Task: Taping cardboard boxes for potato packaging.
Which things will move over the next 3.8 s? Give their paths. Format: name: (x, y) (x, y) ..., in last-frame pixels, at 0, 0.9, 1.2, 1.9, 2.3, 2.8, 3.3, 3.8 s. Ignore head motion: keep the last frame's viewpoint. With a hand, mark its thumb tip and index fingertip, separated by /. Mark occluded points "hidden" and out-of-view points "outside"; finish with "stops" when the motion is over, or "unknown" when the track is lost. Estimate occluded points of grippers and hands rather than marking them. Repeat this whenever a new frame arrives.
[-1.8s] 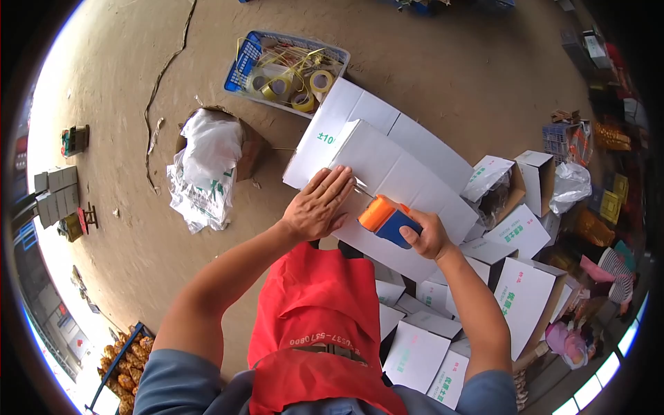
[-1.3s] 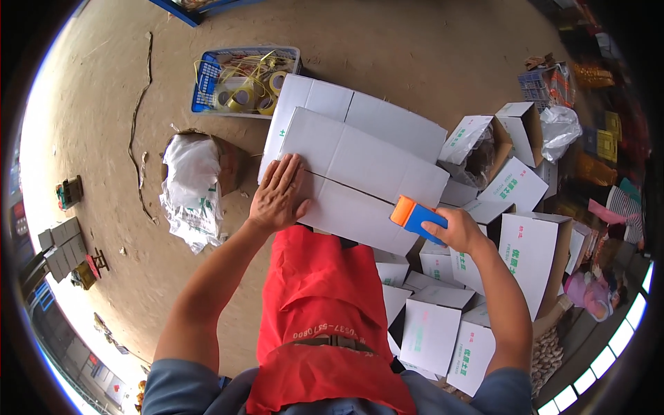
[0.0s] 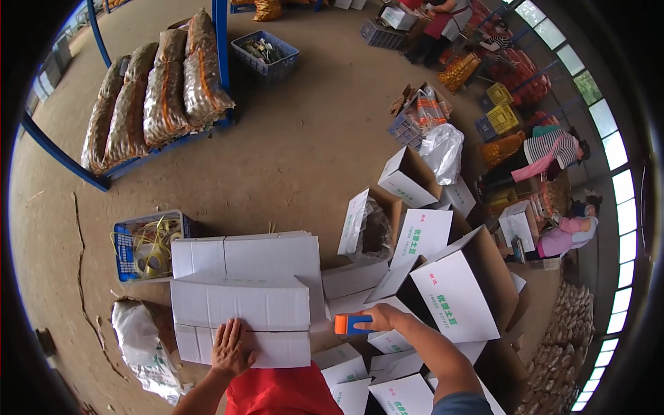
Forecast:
orange and blue tape dispenser: (353, 324) (321, 309) (313, 310) (341, 385) outside outside outside outside
white cardboard potato box: (242, 320) (248, 307) (238, 306) (239, 355) (261, 399) outside outside outside
left hand: (258, 352)/(244, 323) (256, 345)/(248, 320) (175, 305)/(175, 298) (129, 317)/(152, 312) (172, 371)/(202, 368) outside outside outside
right hand: (360, 328)/(359, 316) (317, 318)/(322, 317) (311, 310)/(314, 306) (336, 394)/(330, 395) outside outside outside outside

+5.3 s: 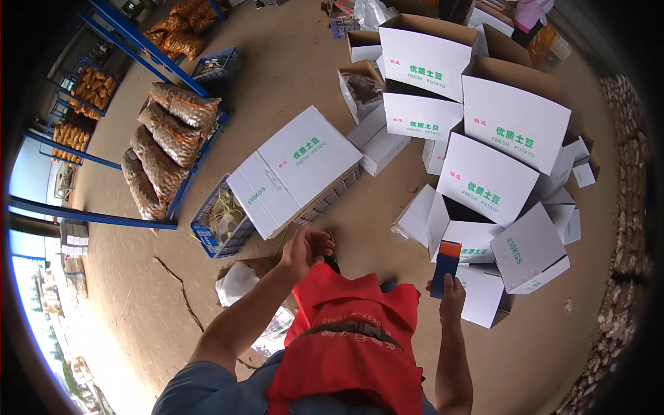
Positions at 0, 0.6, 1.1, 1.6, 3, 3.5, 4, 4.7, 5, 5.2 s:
orange and blue tape dispenser: (446, 268) (384, 260) (370, 163) (298, 140) (294, 135) stops
white cardboard potato box: (295, 171) (295, 170) (297, 183) (280, 173) (275, 166) (269, 170) (287, 159) (277, 174) (281, 168) (282, 165)
left hand: (307, 225)/(325, 239) (323, 210)/(317, 184) (326, 220)/(329, 205) (304, 222)/(312, 203) (326, 180)/(328, 166) (304, 165)/(304, 153) (283, 184)/(260, 176) (267, 202)/(262, 185) (282, 182)/(281, 162) (293, 181)/(297, 159)
right hand: (448, 275)/(437, 281) (395, 279)/(396, 288) (385, 182)/(388, 181) (308, 146)/(309, 143) (254, 150)/(259, 147) (250, 150)/(254, 146) (246, 145)/(260, 138) (296, 162)/(305, 144) (312, 177)/(315, 171) (305, 181)/(310, 176)

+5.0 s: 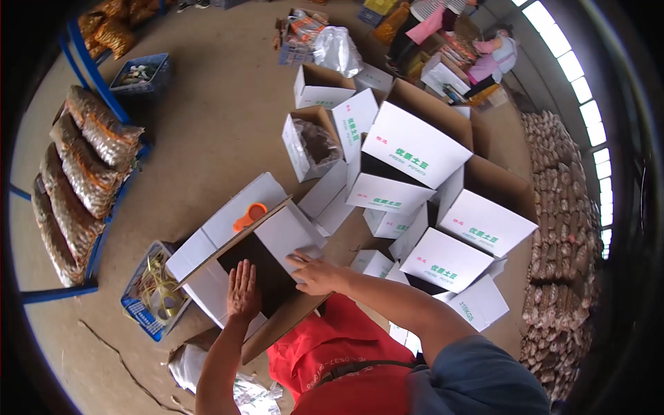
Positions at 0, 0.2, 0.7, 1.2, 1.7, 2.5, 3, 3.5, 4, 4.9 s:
orange and blue tape dispenser: (250, 217) (250, 217) (250, 217) (250, 217) (250, 217) (250, 217) (250, 224) (240, 190) (260, 256) (264, 266)
white cardboard potato box: (254, 275) (249, 268) (261, 272) (253, 270) (277, 257) (256, 279) (266, 275) (263, 277) (264, 278) (260, 268)
left hand: (254, 288)/(252, 266) (263, 282)/(268, 258) (264, 285)/(264, 264) (284, 331)/(282, 318) (252, 275)/(242, 259) (264, 285)/(244, 268) (272, 281)/(252, 266) (271, 282)/(251, 265) (270, 279)/(247, 259) (250, 312)/(236, 296)
right hand: (298, 288)/(296, 277) (290, 292)/(290, 282) (242, 264)/(243, 249) (249, 282)/(253, 269) (271, 286)/(265, 261) (278, 264)/(273, 261) (257, 233)/(261, 223) (253, 175)/(243, 191) (278, 259)/(272, 265) (270, 261)/(282, 269)

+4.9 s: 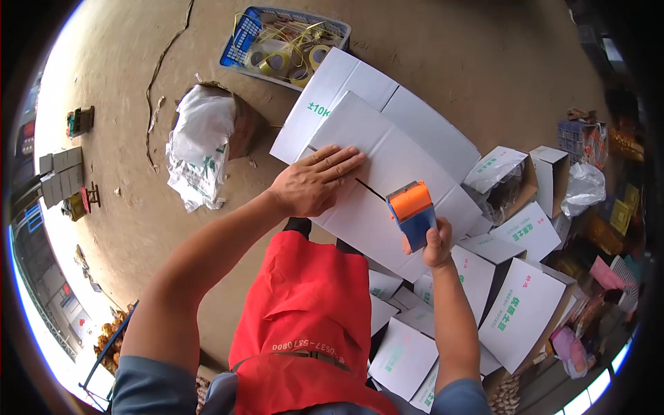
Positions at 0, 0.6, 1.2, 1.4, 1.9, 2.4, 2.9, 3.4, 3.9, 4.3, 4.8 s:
orange and blue tape dispenser: (413, 215) (380, 217) (377, 219) (377, 219) (376, 205) (374, 200) (388, 210) (388, 210) (388, 209) (385, 209) (381, 206)
white cardboard potato box: (389, 187) (381, 179) (381, 179) (381, 179) (381, 179) (381, 179) (381, 179) (381, 179) (379, 179) (375, 176) (380, 175)
left hand: (332, 195)/(352, 171) (351, 190)/(361, 191) (349, 193)/(354, 194) (351, 185)/(353, 195) (344, 172)/(344, 180) (305, 145)/(307, 154) (283, 125)/(286, 132) (295, 131)/(299, 137) (323, 141)/(318, 142) (295, 133)/(303, 130) (321, 168)/(327, 135)
right hand: (430, 233)/(409, 235) (388, 240)/(382, 219) (381, 243)/(377, 219) (381, 244)/(377, 220) (394, 233)/(373, 188) (397, 225)/(372, 193) (400, 223)/(387, 191) (397, 220)/(387, 188) (393, 217)/(390, 194) (392, 212)/(394, 208) (389, 214)/(383, 189)

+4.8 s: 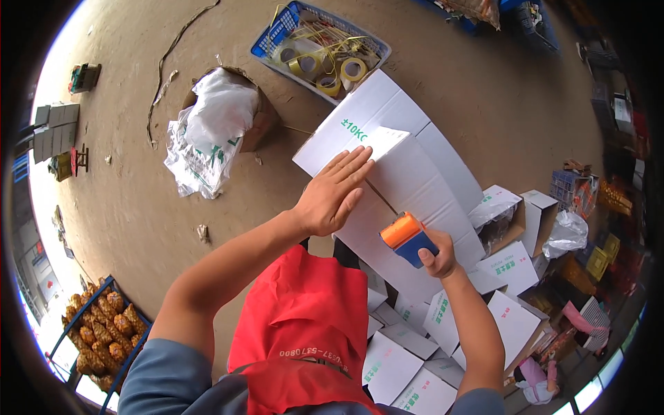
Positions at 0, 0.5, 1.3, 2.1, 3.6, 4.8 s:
orange and blue tape dispenser: (409, 239) (435, 270) (438, 272) (447, 277) (439, 346) outside
white cardboard potato box: (407, 207) (407, 217) (388, 209) (367, 205) (396, 210) (330, 399)
left hand: (364, 196)/(372, 164) (364, 216)/(374, 176) (393, 262)/(413, 231) (383, 252)/(405, 223) (391, 128)/(408, 136) (375, 389)/(370, 385)
right hand: (420, 249)/(411, 223) (440, 279)/(437, 276) (444, 280)/(440, 276) (452, 282)/(449, 284) (433, 352)/(416, 342) outside

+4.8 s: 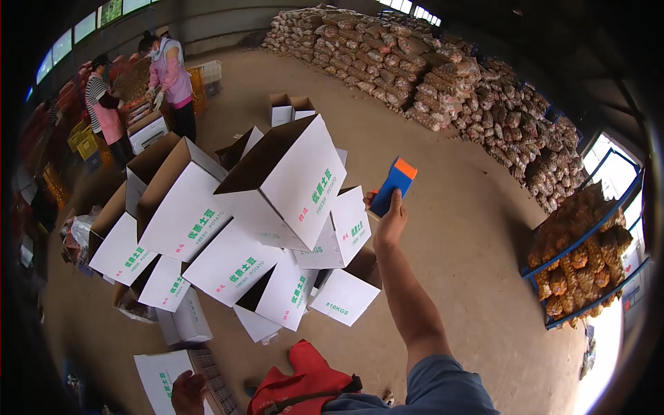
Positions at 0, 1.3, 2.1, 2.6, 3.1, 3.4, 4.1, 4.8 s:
orange and blue tape dispenser: (393, 186) (244, 348) (178, 330) (172, 358) (181, 366) (185, 370) (173, 391) outside
left hand: (178, 381)/(187, 373) outside unknown
right hand: (399, 190)/(379, 191) (249, 353)/(244, 360) (182, 326)/(187, 338) (173, 357)/(180, 361) (182, 365)/(189, 370) (188, 371)/(195, 377) (186, 393)/(187, 396) outside

